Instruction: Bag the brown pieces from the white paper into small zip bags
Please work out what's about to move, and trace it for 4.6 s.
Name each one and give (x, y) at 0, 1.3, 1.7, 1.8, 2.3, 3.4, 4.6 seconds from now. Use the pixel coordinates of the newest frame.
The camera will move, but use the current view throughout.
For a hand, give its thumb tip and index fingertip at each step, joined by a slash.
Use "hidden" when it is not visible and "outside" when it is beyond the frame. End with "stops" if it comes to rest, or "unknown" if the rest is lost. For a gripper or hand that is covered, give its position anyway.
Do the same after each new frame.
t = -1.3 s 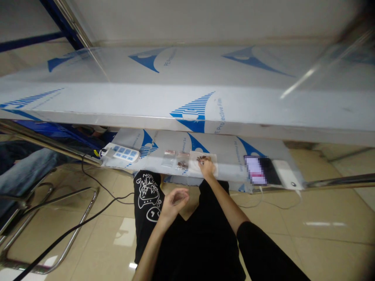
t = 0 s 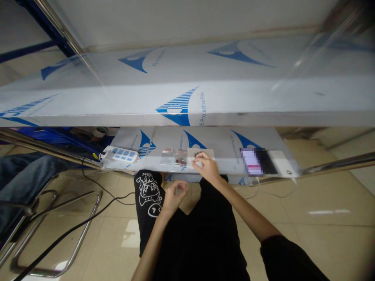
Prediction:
small clear zip bag: (180, 190) (184, 191) (182, 193) (181, 193) (181, 192) (192, 192) (189, 193)
small brown piece: hidden hidden (201, 155) (199, 154) (190, 160) hidden hidden
left hand: (186, 189)/(187, 184) (190, 189)/(190, 185) (188, 189)/(186, 190) (189, 190)/(187, 189) (187, 189)/(186, 184) (190, 190)/(189, 185) (181, 187)/(183, 192)
right hand: (193, 164)/(193, 164) (189, 181)/(187, 182) (201, 157)/(200, 155) (199, 154)/(199, 154) (191, 162)/(192, 161) (196, 189)/(195, 189) (196, 187)/(193, 188)

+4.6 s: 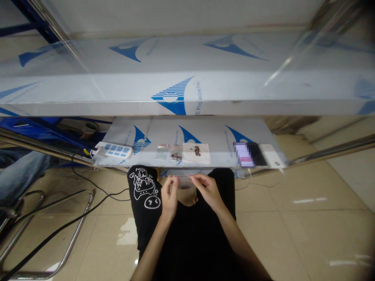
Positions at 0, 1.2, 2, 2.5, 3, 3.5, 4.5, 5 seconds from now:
small clear zip bag: (185, 184) (189, 180) (189, 179) (187, 180) (189, 185) (194, 185) (190, 185) (176, 153)
left hand: (177, 179)/(180, 183) (187, 177)/(189, 177) (183, 174)/(188, 176) (184, 177)/(185, 177) (185, 179)/(185, 184) (192, 180)/(192, 185) (188, 178)/(188, 181) (176, 151)/(175, 149)
right hand: (192, 179)/(189, 180) (193, 174)/(192, 177) (193, 173)/(190, 174) (192, 174)/(187, 176) (191, 177)/(188, 180) (194, 178)/(192, 180) (202, 174)/(198, 173) (221, 190)/(219, 189)

